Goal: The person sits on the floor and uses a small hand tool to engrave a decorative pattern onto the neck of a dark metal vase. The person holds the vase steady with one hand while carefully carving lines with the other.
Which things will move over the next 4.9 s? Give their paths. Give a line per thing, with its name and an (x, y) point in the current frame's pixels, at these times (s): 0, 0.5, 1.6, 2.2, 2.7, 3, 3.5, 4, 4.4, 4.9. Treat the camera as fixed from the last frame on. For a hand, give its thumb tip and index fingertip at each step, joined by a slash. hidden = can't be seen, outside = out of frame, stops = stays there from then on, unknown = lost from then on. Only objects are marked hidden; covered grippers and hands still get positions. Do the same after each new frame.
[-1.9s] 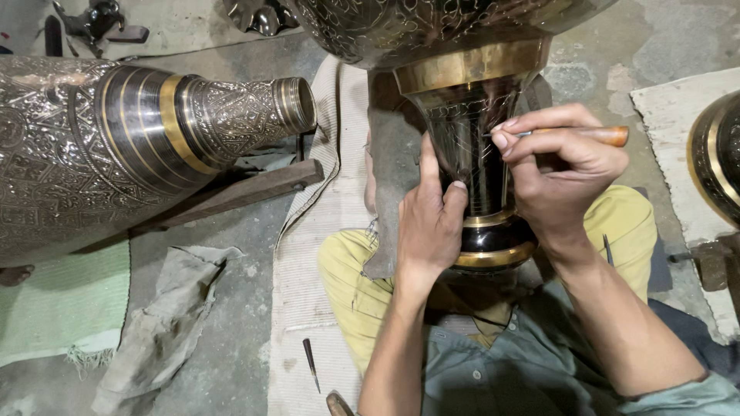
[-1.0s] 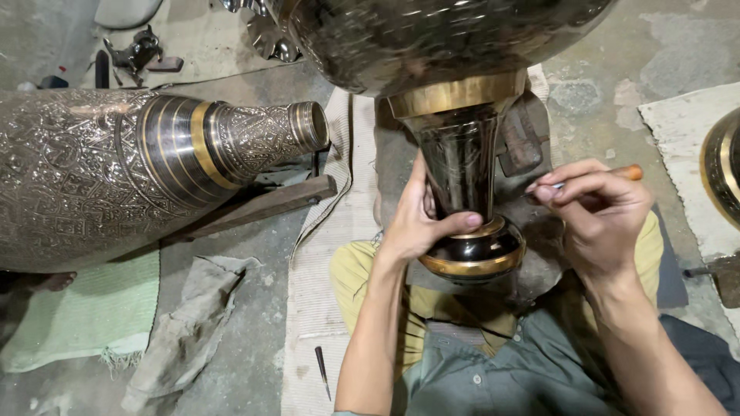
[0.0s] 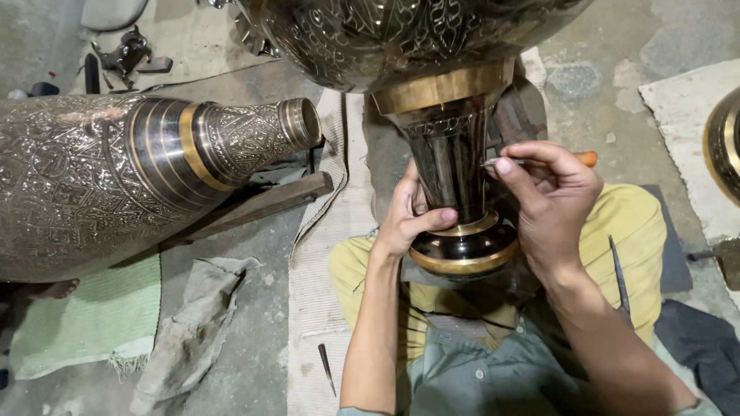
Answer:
engraving tool with orange wooden handle: (541, 161) (536, 165) (532, 175) (531, 179) (525, 186) (522, 189) (518, 194) (515, 201) (513, 205) (537, 190)
left hand: (455, 214)/(445, 142) (477, 242)/(403, 147) (432, 197)/(406, 146) (432, 197)/(404, 147) (430, 198)/(401, 147) (428, 198)/(401, 146) (428, 197)/(401, 147) (430, 199)/(400, 147) (429, 201)/(401, 149) (464, 213)/(413, 144)
right hand: (501, 161)/(511, 149) (493, 164)/(499, 157) (486, 173)/(492, 176) (487, 177)/(491, 175) (483, 181)/(481, 186) (478, 186)/(476, 190) (478, 193)/(472, 195) (478, 201)/(469, 200) (479, 212)/(466, 211) (496, 193)/(492, 200)

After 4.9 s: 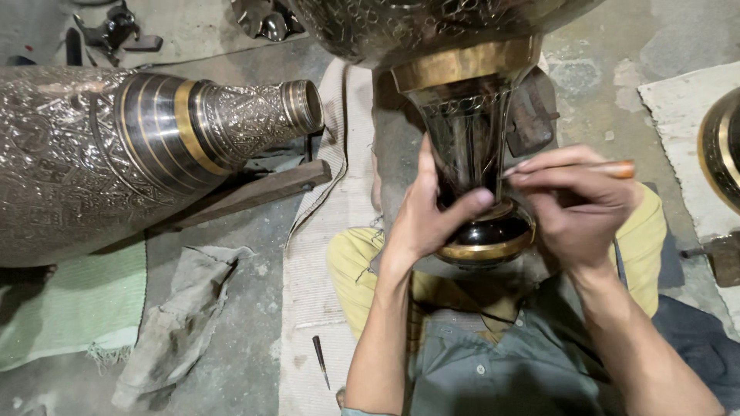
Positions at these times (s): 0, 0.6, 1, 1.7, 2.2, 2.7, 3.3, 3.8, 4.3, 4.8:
engraving tool with orange wooden handle: (569, 171) (570, 116) (558, 116) (541, 114) (533, 120) (541, 122) (546, 124) (551, 125) (553, 129) (553, 133)
left hand: (487, 196)/(433, 123) (472, 197)/(454, 122) (493, 197)/(449, 129) (464, 208)/(435, 124) (445, 169)/(435, 130) stops
right hand: (522, 175)/(520, 182) (516, 132)/(524, 132) (509, 140)/(510, 136) (496, 142)/(493, 139) (492, 140)/(483, 147) (501, 144)/(494, 150) (502, 145)/(500, 155) (498, 152)/(509, 158) (503, 154)/(514, 162) (506, 160)/(519, 166)

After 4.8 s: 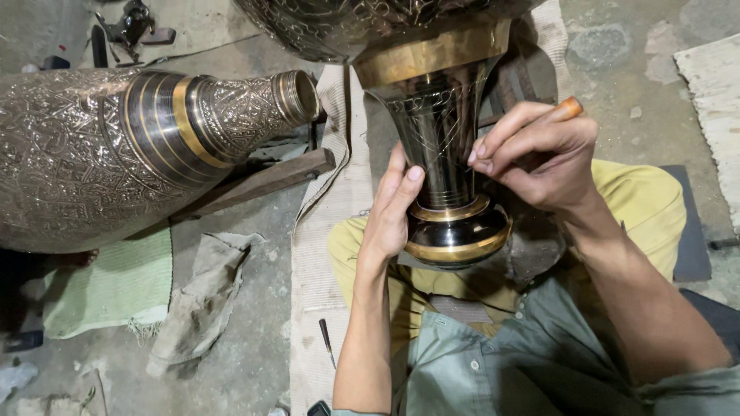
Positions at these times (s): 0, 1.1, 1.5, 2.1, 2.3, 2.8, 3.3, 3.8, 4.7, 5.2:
engraving tool with orange wooden handle: (527, 131) (527, 143) (532, 155) (530, 163) (531, 163) (528, 165) (524, 170) (520, 178) (512, 187) (500, 195)
left hand: (419, 168)/(416, 127) (417, 167)/(419, 128) (452, 206)/(431, 133) (470, 197)/(410, 125) (467, 222)/(403, 124) (456, 222)/(401, 131) (454, 223)/(399, 132) (448, 224)/(401, 135) (442, 224)/(398, 130) (442, 225)/(400, 133)
right hand: (480, 159)/(490, 167) (485, 170)/(499, 178) (481, 167)/(491, 174) (476, 158)/(484, 157) (477, 155)/(485, 154) (475, 157)/(478, 161) (476, 160)/(476, 164) (473, 169)/(468, 173) (467, 181)/(460, 185) (459, 189)/(450, 191)

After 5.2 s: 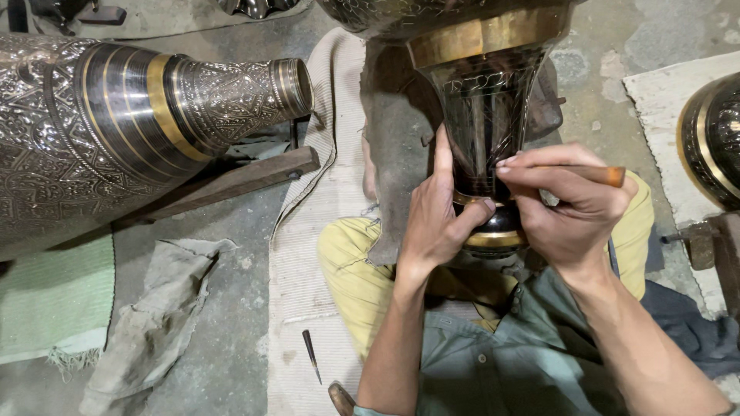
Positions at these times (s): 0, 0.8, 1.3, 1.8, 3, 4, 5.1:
dark metal vase with gold bands: (487, 55) (484, 54) (483, 50) (475, 58) (464, 59) (463, 55) (466, 49)
engraving tool with orange wooden handle: (562, 172) (589, 135) (576, 97) (571, 101) (560, 110) (554, 116) (547, 128)
left hand: (489, 206)/(439, 117) (484, 205)/(440, 115) (480, 205)/(444, 116) (481, 205)/(441, 120) (476, 206)/(436, 125) (475, 205)/(440, 121) (477, 198)/(443, 114)
right hand: (512, 169)/(509, 169) (538, 139)/(534, 139) (524, 126)/(531, 121) (522, 132)/(531, 130) (520, 135)/(528, 139) (515, 140)/(529, 146) (511, 152)/(528, 157)

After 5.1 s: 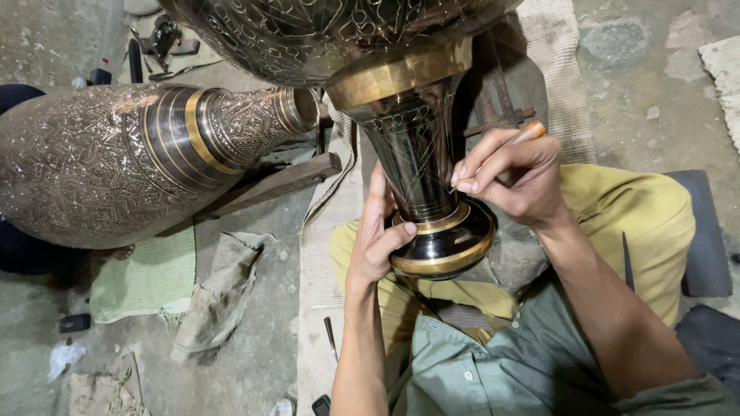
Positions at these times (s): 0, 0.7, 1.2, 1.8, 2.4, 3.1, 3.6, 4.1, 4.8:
dark metal vase with gold bands: (399, 84) (408, 81) (391, 83) (393, 74) (395, 76) (394, 76) (399, 75) (404, 78) (415, 96)
engraving tool with orange wooden handle: (499, 157) (505, 180) (517, 175) (514, 177) (514, 183) (512, 196) (505, 206) (535, 161) (490, 152)
left hand: (409, 235)/(393, 145) (442, 266)/(400, 139) (456, 267)/(386, 137) (460, 264)/(385, 140) (459, 259)/(383, 137) (459, 260)/(378, 139) (459, 258)/(377, 139) (461, 262)/(388, 142) (422, 272)/(407, 149)
right hand: (462, 183)/(475, 190) (456, 176)/(461, 171) (472, 173)/(480, 164) (467, 173)/(470, 170) (468, 177)/(469, 179) (467, 189)/(463, 188) (464, 202)/(455, 199) (488, 163)/(488, 165) (448, 179)/(439, 173)

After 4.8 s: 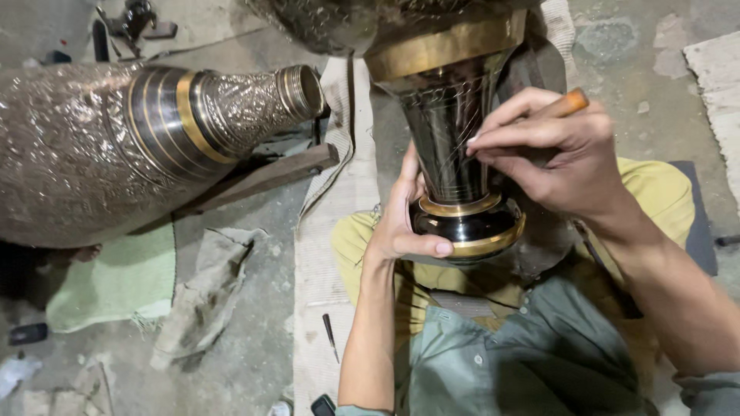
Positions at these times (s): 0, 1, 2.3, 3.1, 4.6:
engraving tool with orange wooden handle: (530, 120) (542, 137) (538, 133) (540, 132) (536, 150)
left hand: (450, 245)/(427, 125) (463, 236)/(420, 131) stops
right hand: (481, 150)/(476, 141) (494, 155)/(491, 159) (500, 152)/(493, 165) (518, 165)/(503, 172) (493, 172)/(486, 175)

